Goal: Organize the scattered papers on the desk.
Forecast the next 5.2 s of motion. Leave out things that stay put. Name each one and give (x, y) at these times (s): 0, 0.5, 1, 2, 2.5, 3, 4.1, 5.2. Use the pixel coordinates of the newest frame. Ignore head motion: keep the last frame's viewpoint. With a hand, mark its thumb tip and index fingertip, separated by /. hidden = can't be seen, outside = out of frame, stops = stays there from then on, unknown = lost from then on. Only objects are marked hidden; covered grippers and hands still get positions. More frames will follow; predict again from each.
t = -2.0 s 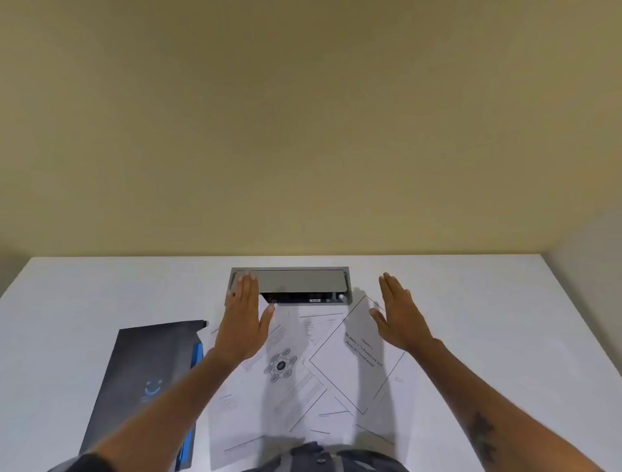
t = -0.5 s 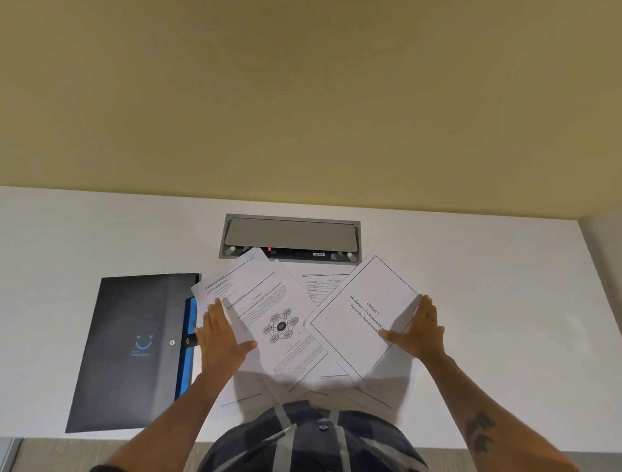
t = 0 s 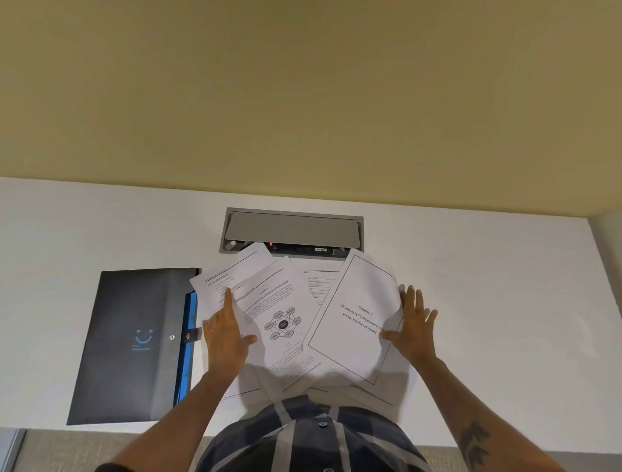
paper stack with chapter title page: (358, 317) (345, 328) (328, 340) (298, 349) (292, 355) (269, 340) (295, 360) (240, 387)
sheet with dark oval illustrations: hidden (405, 325) (405, 325) (381, 359) (385, 361) (410, 369) hidden hidden
left hand: (263, 335)/(232, 293) (267, 333)/(240, 295) (275, 332)/(267, 307) (263, 344)/(247, 332) (263, 361)/(239, 346) (239, 358)/(225, 350) (250, 350)/(249, 336) (197, 406)/(200, 395)
right hand: (382, 334)/(408, 290) (362, 330)/(398, 290) (348, 329)/(375, 295) (385, 343)/(419, 310) (391, 361)/(419, 317) (433, 351)/(435, 356) (341, 321)/(330, 322) (335, 325)/(346, 269)

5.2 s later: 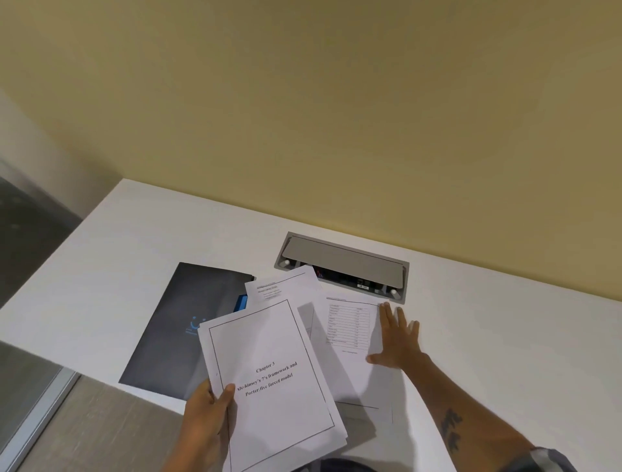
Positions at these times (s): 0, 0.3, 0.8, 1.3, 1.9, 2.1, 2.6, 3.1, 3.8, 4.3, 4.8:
paper stack with chapter title page: (270, 381) (271, 376) (271, 369) (289, 371) (281, 378) (262, 384) (235, 390) (233, 380) (249, 363) (251, 365) (240, 367)
sheet with printed table: (352, 346) (349, 346) (363, 357) (345, 368) hidden hidden hidden hidden hidden hidden hidden
text sheet with headings: (290, 292) (290, 292) (290, 292) (290, 292) (290, 292) (290, 292) (274, 328) (265, 327) (248, 354) hidden hidden
left hand: (230, 389)/(235, 379) (232, 383)/(234, 372) (233, 372)/(234, 366) (251, 367)/(253, 350) (244, 379)/(246, 362) (227, 390)/(227, 373) (199, 410)/(196, 397) (193, 396)/(192, 380) (212, 373)/(217, 359) (216, 376)/(222, 362) (203, 381)/(202, 368)
right hand: (366, 355)/(385, 303) (366, 359)/(381, 312) (396, 358)/(400, 361) (374, 350)/(367, 344) (320, 347)/(309, 358) (329, 359)/(339, 355) (309, 364)/(345, 342) (330, 352)/(331, 348) (328, 395)/(326, 383) (308, 395)/(300, 386) (344, 354)/(384, 315)

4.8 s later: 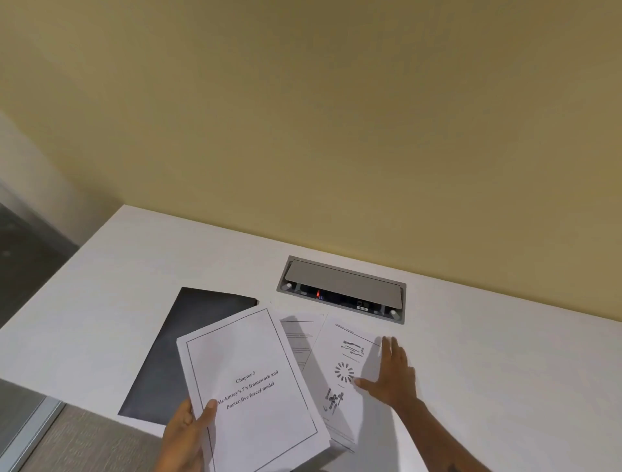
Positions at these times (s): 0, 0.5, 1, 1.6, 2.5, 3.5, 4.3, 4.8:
paper stack with chapter title page: (251, 391) (251, 389) (268, 382) (288, 390) (250, 402) (232, 398) (306, 371) (324, 371)
sheet with spinner graphic: (344, 376) (350, 376) (361, 392) (361, 405) hidden hidden hidden hidden
text sheet with paragraphs: (301, 341) (301, 341) (301, 341) (301, 341) (301, 341) (290, 356) (390, 389) hidden
left hand: (215, 406)/(213, 393) (215, 402)/(207, 387) (233, 393)/(238, 373) (252, 394)/(259, 381) (214, 423)/(212, 405) (198, 429)/(196, 413) (262, 380)/(268, 364) (286, 371)/(286, 357)
right hand: (353, 374)/(389, 334) (358, 391)/(384, 349) (385, 378)/(386, 373) (351, 360)/(341, 351) (312, 351)/(329, 326) (317, 373)/(320, 353) (371, 356)/(357, 347) (379, 350)/(355, 353)

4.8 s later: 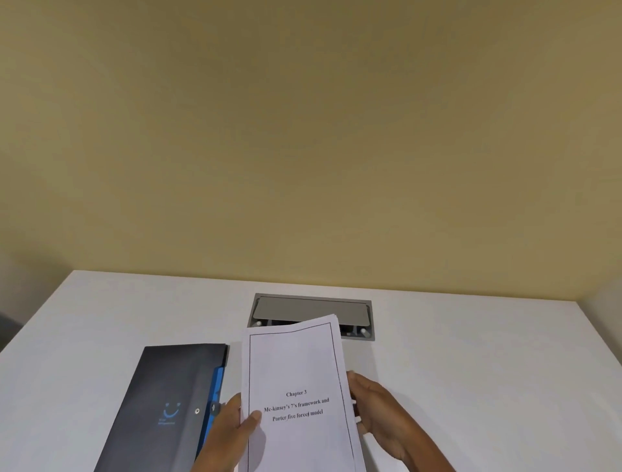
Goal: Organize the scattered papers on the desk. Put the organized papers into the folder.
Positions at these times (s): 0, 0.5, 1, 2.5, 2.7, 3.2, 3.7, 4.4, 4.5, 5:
black and blue smiley folder: (165, 414) (165, 414) (165, 414) (165, 414) (165, 414) (159, 410) (168, 409) (252, 392) (254, 392) (263, 393)
paper stack with chapter title page: (297, 403) (314, 386) (324, 411) (338, 397) (351, 413) (350, 419) (344, 408) (309, 372) (304, 381) (288, 393)
left hand: (259, 412)/(257, 398) (276, 394)/(273, 378) (284, 416)/(279, 394) (226, 424)/(228, 422) (212, 467)/(191, 447) outside/(185, 430) (186, 442)/(181, 405) (251, 415)/(250, 386) (259, 413)/(256, 386) (270, 416)/(259, 398)
right hand: (346, 370)/(325, 378) (346, 389)/(345, 371) (353, 419)/(352, 402) (360, 414)/(364, 402) (373, 431)/(378, 424) (374, 441)/(376, 432) (373, 423)/(370, 412) (334, 365)/(332, 367) (327, 369)/(327, 374) (296, 374)/(301, 367)

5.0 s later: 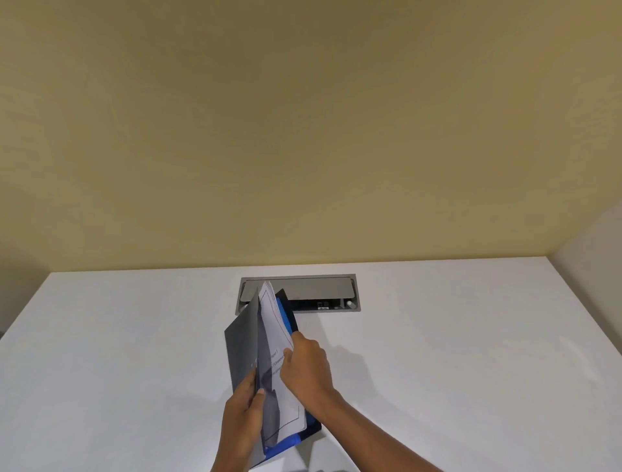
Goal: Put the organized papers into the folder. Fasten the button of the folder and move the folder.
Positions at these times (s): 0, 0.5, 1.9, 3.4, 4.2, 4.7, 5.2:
black and blue smiley folder: (253, 368) (260, 365) (274, 380) (267, 378) (267, 375) (271, 380) (231, 391)
paper stack with chapter title page: (278, 365) (271, 352) hidden hidden hidden hidden hidden
left hand: (262, 389)/(251, 373) (261, 387)/(256, 371) (319, 399)/(299, 378) (302, 409)/(289, 375) (282, 393)/(269, 364) (226, 408)/(224, 399) (185, 415)/(189, 408)
right hand: (284, 347)/(289, 340) (268, 370)/(272, 361) (332, 378)/(332, 383) (305, 368)/(308, 365) (308, 365)/(311, 368) (325, 378)/(318, 376) (285, 384)/(279, 381)

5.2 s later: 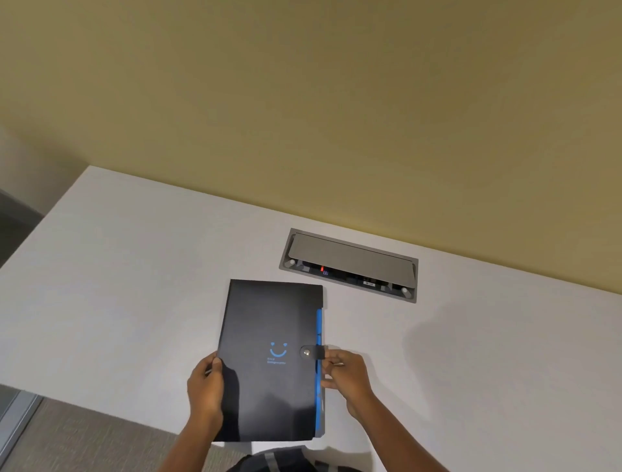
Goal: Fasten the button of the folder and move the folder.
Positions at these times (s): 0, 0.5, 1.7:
black and blue smiley folder: (271, 358) (217, 298) (233, 254)
left hand: (217, 361)/(221, 354) (169, 297)/(174, 295) (198, 250)/(189, 246)
right hand: (324, 362)/(321, 359) (265, 311)/(265, 302) (260, 274)/(277, 263)

